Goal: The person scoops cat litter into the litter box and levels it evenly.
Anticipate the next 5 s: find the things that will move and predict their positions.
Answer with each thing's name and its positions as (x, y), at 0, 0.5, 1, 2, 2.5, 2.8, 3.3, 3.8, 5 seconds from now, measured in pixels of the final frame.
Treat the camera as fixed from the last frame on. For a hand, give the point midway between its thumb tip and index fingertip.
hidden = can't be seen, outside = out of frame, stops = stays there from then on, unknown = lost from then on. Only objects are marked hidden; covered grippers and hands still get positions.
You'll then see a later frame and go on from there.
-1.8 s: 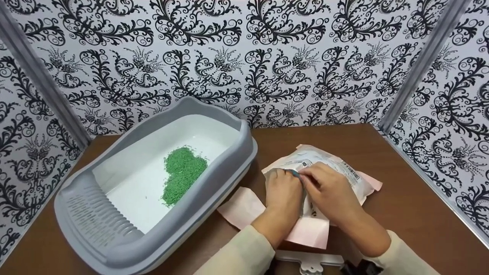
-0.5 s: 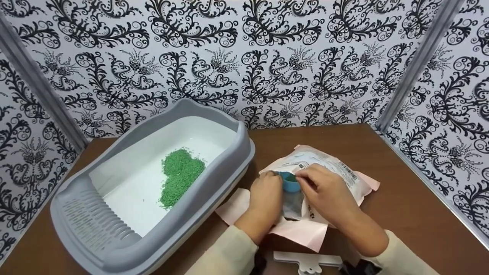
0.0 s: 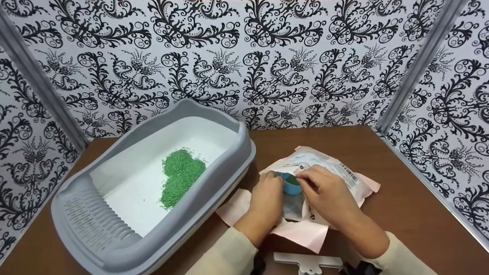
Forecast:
blue plastic scoop: (290, 184) (287, 185) (284, 185) (275, 190) (265, 193) (258, 192) (246, 178) (228, 162) (169, 149)
left hand: (280, 188) (275, 185) (269, 190) (253, 201) (241, 203) (233, 204) (220, 194) (200, 182) (144, 165)

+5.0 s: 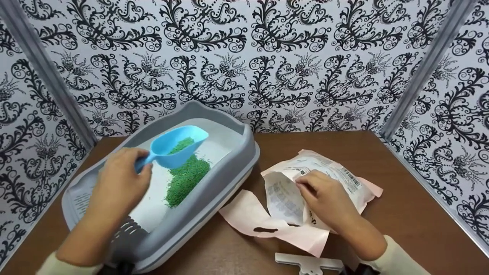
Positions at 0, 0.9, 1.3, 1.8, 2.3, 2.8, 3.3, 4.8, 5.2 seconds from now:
blue plastic scoop: (176, 148) (151, 160) (147, 166) (148, 168) (148, 163) (163, 149) (177, 153) (182, 153) (178, 164)
left hand: (152, 163) (128, 163) (125, 169) (128, 169) (130, 165) (139, 154) (158, 152) (164, 160) (160, 164)

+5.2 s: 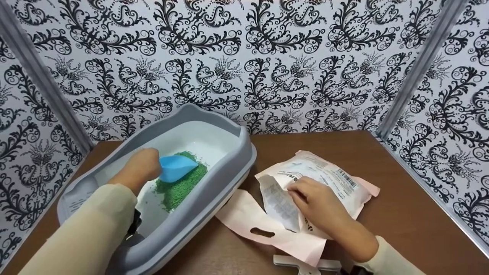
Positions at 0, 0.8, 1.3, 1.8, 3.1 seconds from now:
blue plastic scoop: (175, 168) (176, 169) (175, 172) (175, 176) (174, 184)
left hand: (156, 168) (159, 169) (153, 172) (155, 176) (153, 186)

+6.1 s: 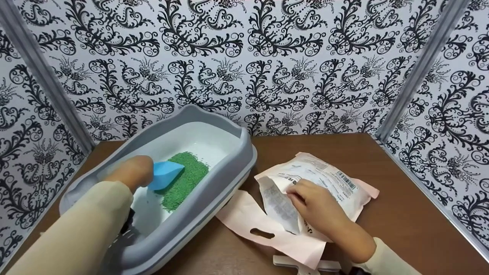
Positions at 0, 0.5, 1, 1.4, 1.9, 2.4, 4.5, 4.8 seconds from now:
blue plastic scoop: hidden hidden (171, 164) (174, 161) (175, 159) (183, 164) (174, 165) (177, 157)

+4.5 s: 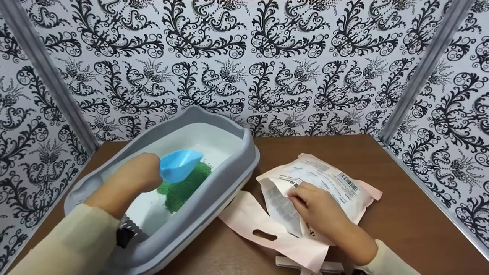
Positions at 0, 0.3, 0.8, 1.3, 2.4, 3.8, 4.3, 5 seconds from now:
blue plastic scoop: (178, 166) (180, 157) (198, 160) (207, 165) (223, 197) (228, 235) (221, 241) (222, 242)
left hand: (152, 180) (154, 178) (173, 187) (182, 193) (193, 219) (202, 247) (196, 258) (198, 263)

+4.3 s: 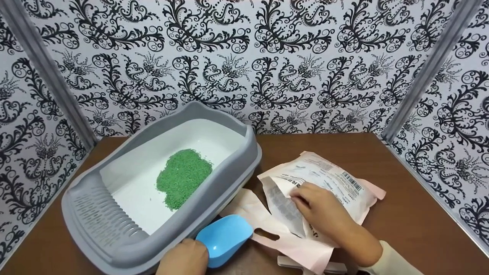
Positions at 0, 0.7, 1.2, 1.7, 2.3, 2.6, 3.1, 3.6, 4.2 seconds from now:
left hand: (197, 257) (198, 262) (198, 256) (214, 234) (249, 197) (256, 186) (265, 180) (271, 180) (270, 182)

